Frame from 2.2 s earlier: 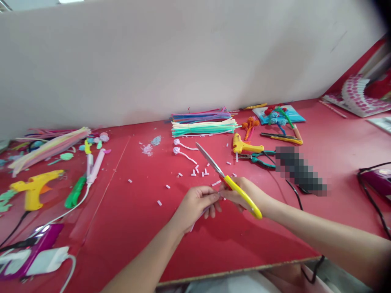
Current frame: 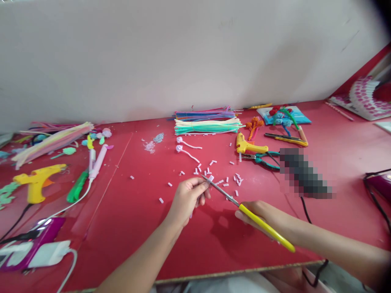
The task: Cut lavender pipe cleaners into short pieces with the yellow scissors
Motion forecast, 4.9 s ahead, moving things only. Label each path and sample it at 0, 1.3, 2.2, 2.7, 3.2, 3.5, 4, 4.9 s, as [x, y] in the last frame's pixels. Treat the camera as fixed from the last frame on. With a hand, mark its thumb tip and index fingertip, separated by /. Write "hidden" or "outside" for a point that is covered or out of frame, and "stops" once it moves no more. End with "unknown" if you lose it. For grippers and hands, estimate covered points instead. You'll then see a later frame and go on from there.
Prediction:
yellow-handled scissors: [243, 208] [235, 201] [234, 192] [231, 187] [234, 183] [243, 189] [241, 205] [241, 205]
bunch of lavender pipe cleaners: [202, 190] [197, 199] [199, 201] [211, 205] [215, 205] [201, 191] [203, 187] [202, 188]
left hand: [207, 184]/[210, 190] [208, 186]/[211, 189] [212, 186]/[213, 191] [224, 198]/[225, 206] [223, 200]/[224, 208] [206, 185]/[209, 192] [208, 183]/[211, 188] [207, 182]/[211, 188]
right hand: [240, 216]/[253, 226] [231, 211]/[248, 227] [230, 202]/[243, 210] [228, 198]/[232, 200] [231, 195]/[236, 199] [239, 201]/[248, 207] [239, 215]/[248, 221] [241, 216]/[253, 223]

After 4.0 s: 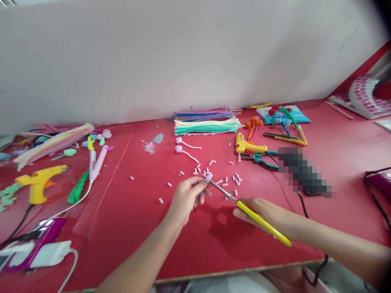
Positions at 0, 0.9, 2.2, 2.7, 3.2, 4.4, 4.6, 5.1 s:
yellow-handled scissors: [240, 204] [240, 205] [233, 200] [232, 178] [231, 190] [240, 205] stops
bunch of lavender pipe cleaners: [202, 187] [202, 188] [199, 196] [207, 206] [213, 207] [202, 186] stops
left hand: [207, 183]/[210, 188] [206, 182]/[210, 188] [209, 184]/[210, 188] [219, 193]/[222, 201] [225, 201]/[226, 209] [207, 182]/[210, 187] stops
right hand: [238, 215]/[247, 221] [240, 216]/[252, 223] [230, 208]/[249, 218] [225, 192]/[229, 198] [230, 200]/[232, 201] [237, 214]/[247, 219] [238, 214]/[251, 221] [238, 214]/[253, 222]

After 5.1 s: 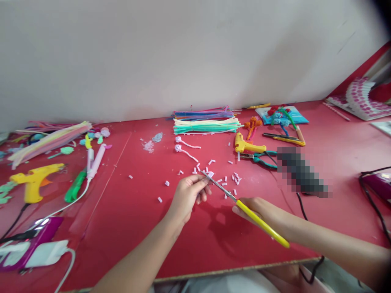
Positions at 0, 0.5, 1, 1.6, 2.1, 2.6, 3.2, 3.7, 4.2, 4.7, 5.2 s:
yellow-handled scissors: [239, 204] [237, 203] [233, 199] [232, 198] [229, 180] [227, 188] [236, 181] [242, 206] [242, 206] [241, 207] [234, 200]
bunch of lavender pipe cleaners: [203, 185] [201, 191] [200, 190] [199, 190] [205, 197] [215, 197] [214, 190] [206, 182] [207, 182] [206, 183] [200, 192]
left hand: [207, 181]/[210, 187] [208, 182]/[210, 186] [209, 182]/[210, 184] [208, 183]/[209, 184] [214, 186]/[216, 193] [221, 194]/[223, 201] [214, 190]/[217, 197] [209, 182]/[212, 187] [209, 181]/[213, 186] [209, 182]/[212, 187] [208, 184]/[210, 187]
right hand: [237, 213]/[252, 220] [233, 212]/[248, 220] [227, 199]/[243, 216] [225, 198]/[245, 218] [227, 194]/[232, 196] [225, 194]/[227, 195] [232, 191]/[239, 197] [239, 215]/[246, 218] [239, 214]/[252, 219] [238, 214]/[249, 222] [232, 208]/[249, 216]

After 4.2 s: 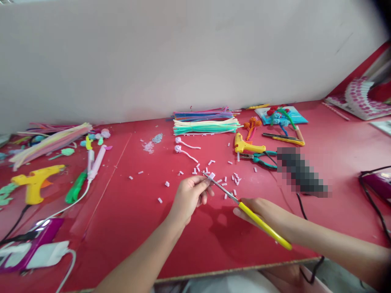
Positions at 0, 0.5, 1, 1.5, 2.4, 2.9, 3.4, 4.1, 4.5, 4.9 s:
yellow-handled scissors: [242, 206] [241, 207] [234, 200] [232, 198] [232, 192] [228, 185] [233, 182] [240, 205] stops
bunch of lavender pipe cleaners: [206, 182] [206, 183] [200, 192] [200, 190] [203, 192] [214, 199] [219, 197] [205, 180] stops
left hand: [209, 181]/[212, 186] [209, 182]/[212, 188] [208, 184]/[210, 187] [208, 183]/[209, 186] [212, 184]/[213, 188] [221, 194]/[223, 201] [221, 199]/[223, 207] [206, 182]/[209, 187] stops
right hand: [239, 214]/[252, 219] [238, 214]/[249, 222] [231, 208]/[249, 216] [229, 208]/[247, 216] [225, 199]/[241, 210] [224, 194]/[228, 196] [227, 193]/[234, 202] [237, 217]/[246, 220] [237, 215]/[249, 222] [236, 214]/[250, 221]

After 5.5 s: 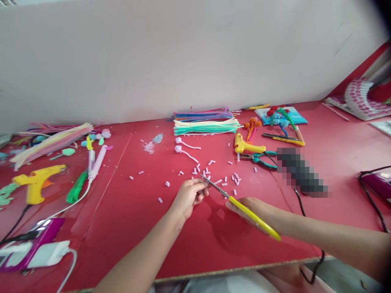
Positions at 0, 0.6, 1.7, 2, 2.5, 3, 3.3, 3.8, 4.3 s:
yellow-handled scissors: [233, 200] [236, 192] [235, 183] [238, 185] [242, 208] [242, 208] [241, 208] [237, 204] [231, 199]
bunch of lavender pipe cleaners: [201, 186] [208, 188] [220, 198] [210, 187] [207, 180] [207, 181] [206, 181] [205, 181] [203, 182]
left hand: [207, 184]/[209, 187] [211, 187]/[214, 191] [220, 200]/[222, 208] [209, 189]/[211, 196] [207, 183]/[210, 188] stops
right hand: [228, 207]/[246, 217] [230, 197]/[245, 212] [227, 195]/[232, 199] [234, 198]/[243, 204] [240, 216]/[251, 223] [240, 218]/[253, 225] [239, 217]/[253, 224] [233, 212]/[249, 221] [225, 202]/[246, 219]

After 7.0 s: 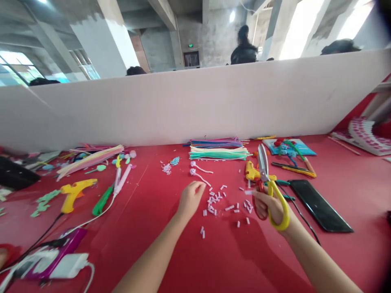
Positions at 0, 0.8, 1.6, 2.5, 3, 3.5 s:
yellow-handled scissors: hidden [273, 176] [281, 173] [291, 171] [294, 171] [300, 172]
bunch of lavender pipe cleaners: hidden [253, 177] [258, 175] [266, 172] [268, 171] [273, 170]
left hand: [206, 188]/[208, 186] [218, 158]/[219, 160] [223, 190]/[223, 193] [239, 187]/[238, 188] [234, 197]/[235, 200] [242, 206]/[243, 209]

